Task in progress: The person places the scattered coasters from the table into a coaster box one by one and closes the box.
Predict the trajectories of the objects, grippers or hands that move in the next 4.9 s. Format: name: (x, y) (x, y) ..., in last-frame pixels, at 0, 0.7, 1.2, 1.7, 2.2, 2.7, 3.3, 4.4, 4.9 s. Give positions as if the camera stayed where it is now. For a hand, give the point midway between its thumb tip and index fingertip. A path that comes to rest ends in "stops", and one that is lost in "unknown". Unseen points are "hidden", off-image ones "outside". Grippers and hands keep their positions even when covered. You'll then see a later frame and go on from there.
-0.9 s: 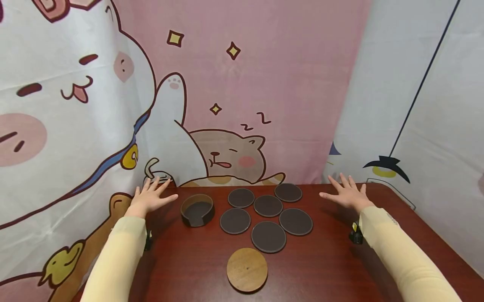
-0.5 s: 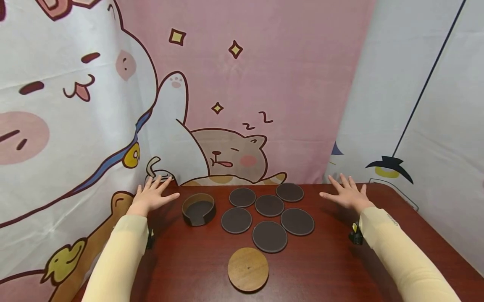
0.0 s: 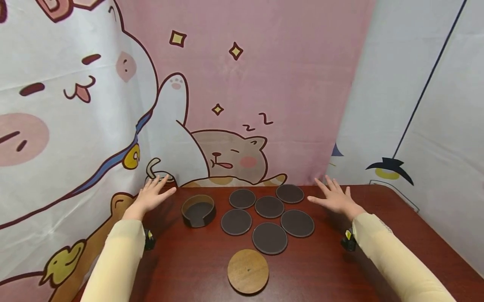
dark round coaster: (236, 221) (236, 221) (236, 221) (236, 221) (236, 222) (236, 222) (239, 217) (239, 209) (240, 203)
left hand: (175, 183) (181, 195) (186, 203) (187, 208) stops
right hand: (318, 188) (253, 209) (242, 222) (240, 225) (240, 225) (240, 225) (244, 220) (244, 213) (246, 207)

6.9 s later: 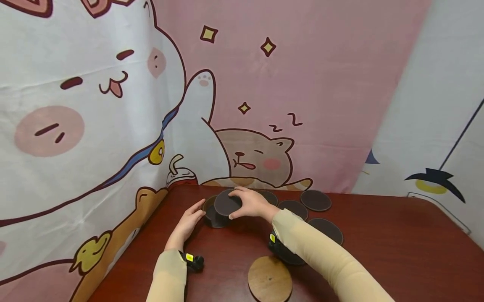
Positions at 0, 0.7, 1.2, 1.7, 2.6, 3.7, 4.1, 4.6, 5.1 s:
dark round coaster: (228, 202) (217, 207) (219, 213) stops
dark round coaster: (267, 198) (267, 198) (267, 198) (267, 198) (261, 201) (264, 191) (256, 195) (243, 198) (233, 204)
right hand: (234, 206) (224, 210) (231, 203) (260, 198) (264, 203) (267, 195) (260, 198) (247, 201) (237, 206)

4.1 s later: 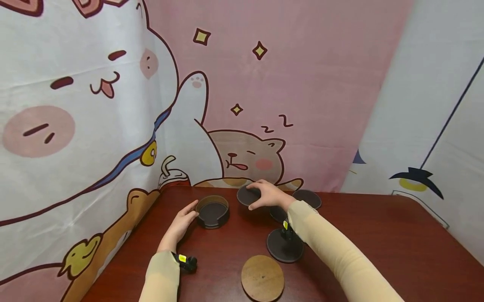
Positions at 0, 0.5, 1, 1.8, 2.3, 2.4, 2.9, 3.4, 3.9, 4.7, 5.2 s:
dark round coaster: (249, 195) (235, 199) (226, 204) (215, 208) (213, 210) stops
dark round coaster: (285, 245) (285, 245) (285, 245) (285, 245) (285, 245) (285, 245) (285, 245) (285, 245) (285, 245) (288, 245) (287, 235)
right hand: (253, 198) (239, 201) (230, 206) (220, 212) (220, 212) (222, 211) (256, 221) (281, 243) (288, 251) (289, 252) (288, 242)

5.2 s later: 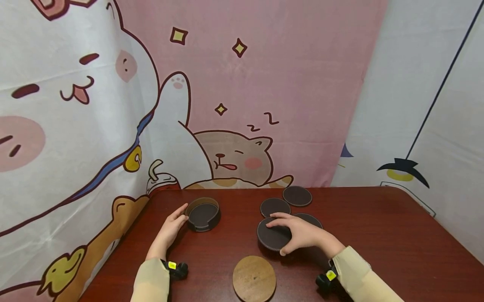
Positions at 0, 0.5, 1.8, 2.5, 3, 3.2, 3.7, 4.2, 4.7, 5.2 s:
dark round coaster: (275, 234) (273, 228) (229, 210) (214, 209) (204, 208) (203, 208) (202, 213) stops
right hand: (279, 240) (277, 234) (233, 215) (218, 214) (212, 212) (212, 212) (213, 212) (239, 205) (271, 209) (278, 213)

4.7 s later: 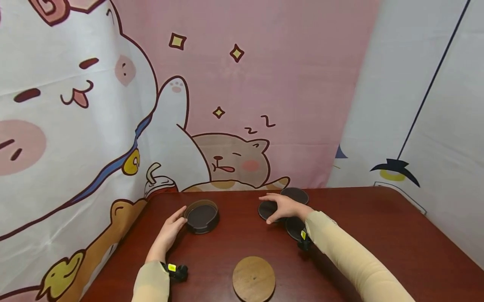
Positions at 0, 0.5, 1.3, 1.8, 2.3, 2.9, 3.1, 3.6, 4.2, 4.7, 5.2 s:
dark round coaster: (272, 211) (273, 210) (272, 208) (270, 195) (267, 188) (261, 186) (256, 190) (233, 202) (213, 211) (206, 209) (202, 210)
right hand: (269, 211) (276, 214) (276, 210) (275, 198) (273, 192) (266, 189) (262, 194) (238, 205) (220, 214) (214, 213) (212, 212)

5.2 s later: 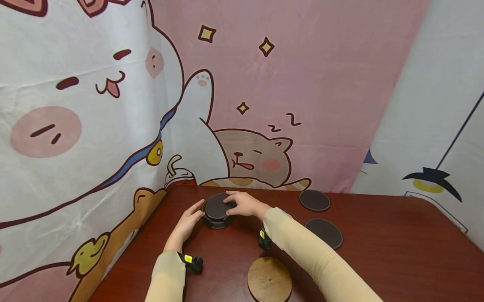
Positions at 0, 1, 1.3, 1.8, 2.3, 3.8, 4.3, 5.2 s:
dark round coaster: (324, 233) (324, 233) (324, 233) (324, 233) (327, 234) (328, 213) (326, 200) (293, 205)
right hand: (230, 208) (256, 215) (288, 222) (321, 230) (327, 235) (328, 218) (326, 205) (295, 210)

